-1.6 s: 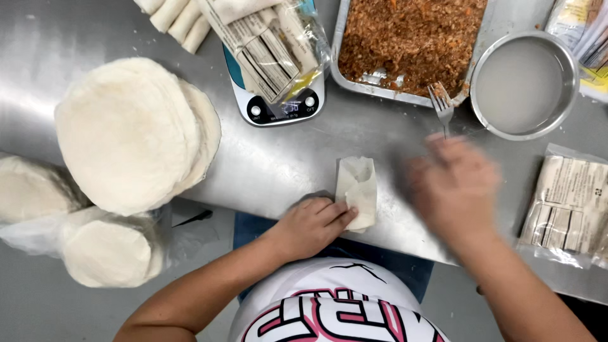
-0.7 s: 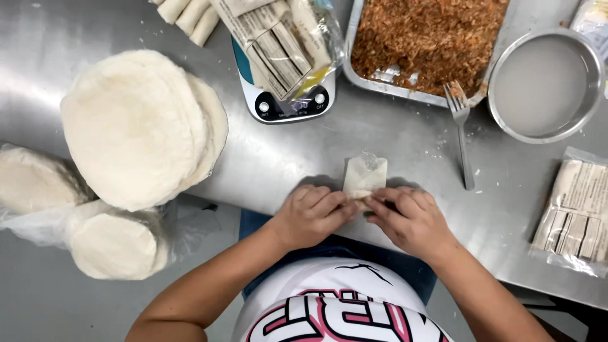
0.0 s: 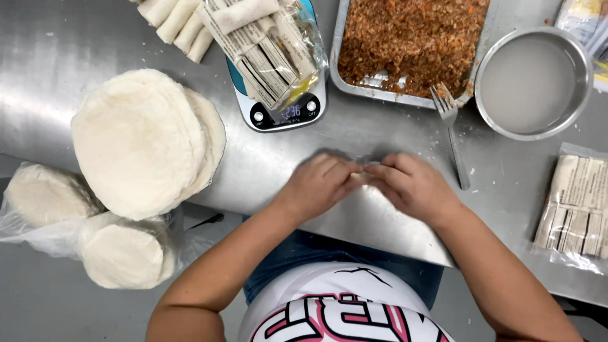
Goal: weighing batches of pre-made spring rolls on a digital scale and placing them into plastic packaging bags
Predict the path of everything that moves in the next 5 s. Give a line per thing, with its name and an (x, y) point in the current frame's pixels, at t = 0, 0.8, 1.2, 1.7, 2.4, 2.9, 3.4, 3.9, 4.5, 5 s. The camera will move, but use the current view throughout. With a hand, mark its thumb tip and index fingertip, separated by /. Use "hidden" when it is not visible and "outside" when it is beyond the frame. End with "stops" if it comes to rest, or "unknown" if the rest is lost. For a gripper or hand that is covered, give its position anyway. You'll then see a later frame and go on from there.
white spring roll: (361, 178) (280, 35) (260, 30) (260, 30) (300, 172) (307, 183) (321, 183) (343, 195) (322, 229) (301, 186)
white spring roll: (246, 11) (246, 11) (246, 11) (246, 11) (310, 157) (301, 169) (298, 192) (326, 204) (325, 218) (305, 175)
printed plastic bag filled with spring rolls: (266, 52) (266, 52) (266, 52) (266, 52) (324, 196) (338, 196) stops
left hand: (359, 181)/(361, 168) (260, 62)/(251, 33) (289, 185)/(283, 186) (290, 207)/(288, 200) (285, 193)/(278, 163) (311, 199)/(291, 168) (305, 207)/(302, 176) (337, 215)/(332, 181) (332, 248)/(320, 217) (306, 188)/(298, 170)
right hand: (371, 181)/(369, 168) (356, 186)/(354, 168) (365, 186)/(360, 174) (322, 109)/(309, 109) (378, 210)/(376, 218) (316, 190)/(320, 180) (320, 206)/(316, 172) (341, 218)/(348, 183) (426, 206)/(422, 207) (385, 201)/(389, 199)

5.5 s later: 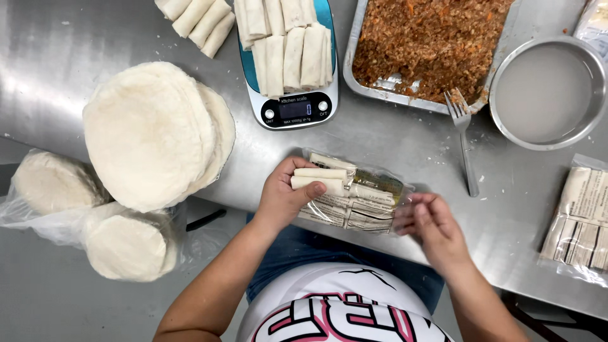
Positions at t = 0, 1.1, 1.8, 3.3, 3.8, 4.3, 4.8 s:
white spring roll: (317, 184) (404, 209) hidden hidden hidden hidden hidden
white spring roll: (320, 173) (407, 199) hidden hidden hidden hidden hidden
clear plastic bag with yellow label: hidden hidden hidden outside (509, 113) (348, 182) (348, 182)
bunch of white spring rolls: (315, 56) (315, 56) (315, 56) (315, 56) (315, 56) (319, 51) (334, 46)
left hand: (324, 186)/(314, 169) (363, 223)/(368, 182) (409, 171)/(406, 171) (330, 212)/(330, 194) (316, 211)/(315, 179) (318, 118)/(305, 82) (313, 121)/(301, 97)
right hand: (421, 207)/(410, 196) (406, 217)/(411, 193) (426, 191)/(419, 176) outside (480, 197)/(467, 184) (326, 83)/(317, 60) (340, 69)/(341, 43)

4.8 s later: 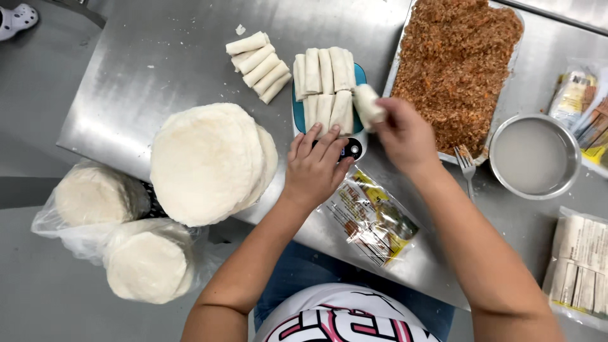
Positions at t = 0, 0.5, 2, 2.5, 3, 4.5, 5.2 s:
bunch of white spring rolls: (369, 105) (403, 207) (332, 204) (346, 209) (354, 223) (366, 218) (403, 268)
left hand: (354, 159)/(345, 140) (389, 215)/(382, 197) (352, 209)/(346, 187) (358, 221)/(356, 204) (364, 229)/(361, 210) (386, 212)/(381, 205) (393, 238)/(391, 241)
right hand: (374, 122)/(376, 104) (409, 222)/(417, 206) (391, 172)/(392, 148) (363, 215)/(361, 201) (365, 237)/(372, 210) (383, 234)/(385, 206) (406, 298)/(411, 264)

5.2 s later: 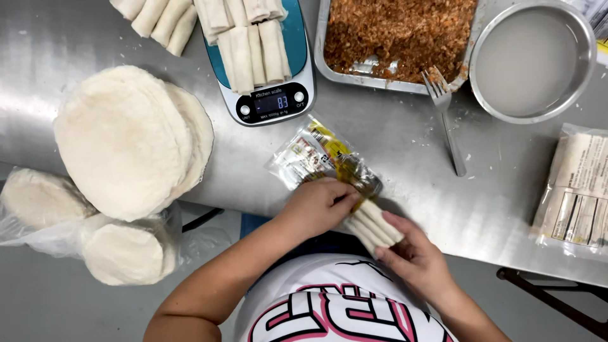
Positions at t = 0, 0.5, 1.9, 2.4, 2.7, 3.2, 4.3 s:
clear plastic bag with yellow label: (323, 166) (357, 163) (323, 186) (324, 182) (324, 182) (324, 182) (323, 172)
bunch of white spring rolls: (373, 226) (368, 182) (299, 190) (299, 197) (299, 197) (299, 197) hidden
pair of white spring rolls: (274, 50) (274, 50) (274, 50) (279, 43) (295, 110) (323, 163) (375, 181)
left hand: (357, 196)/(358, 198) (392, 228)/(390, 227) (308, 154)/(310, 148) (289, 149)/(289, 138) (280, 115)/(285, 95) (319, 168)/(318, 143) (364, 205)/(360, 175)
right hand: (379, 255)/(384, 218) (379, 213)/(393, 173) (338, 230)/(333, 182) (276, 77)/(288, 56) (303, 141)/(315, 121) (339, 177)/(349, 154) (377, 194)/(377, 168)

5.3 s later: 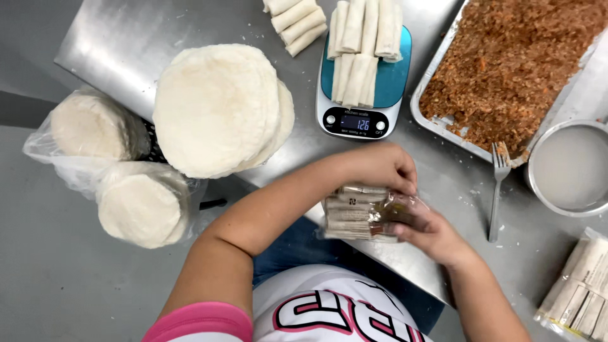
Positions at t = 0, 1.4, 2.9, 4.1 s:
clear plastic bag with yellow label: (369, 211) (381, 213) stops
bunch of white spring rolls: (360, 81) (394, 87) (329, 164) (312, 124)
left hand: (414, 193)/(413, 190) (357, 110)/(355, 94) (348, 173)/(342, 159) (341, 129)/(329, 114)
right hand: (392, 233)/(385, 206) (387, 110)/(403, 94) (341, 203)/(341, 162) (358, 118)/(350, 94)

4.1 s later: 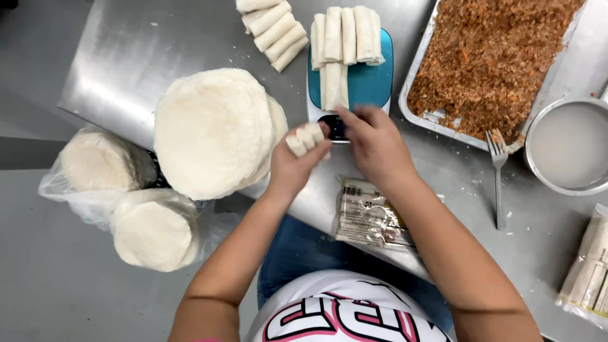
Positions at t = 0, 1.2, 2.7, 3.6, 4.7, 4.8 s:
clear plastic bag with yellow label: (382, 215) (382, 215) (370, 201) (372, 213) (379, 214) (379, 214)
bunch of white spring rolls: (306, 140) (319, 120) (419, 270) (384, 232) hidden hidden
pair of white spring rolls: (333, 89) (333, 89) (333, 89) (333, 89) (420, 188) (413, 196)
left hand: (333, 143)/(321, 129) (341, 125)/(331, 108) (395, 243)/(390, 243) (349, 257)/(372, 190) (421, 198)/(423, 179) (412, 207)/(413, 184)
right hand: (350, 129)/(339, 107) (391, 142)/(391, 120) (429, 289)/(422, 253) (391, 253)/(393, 217) (423, 207)/(445, 187) (423, 211)/(432, 187)

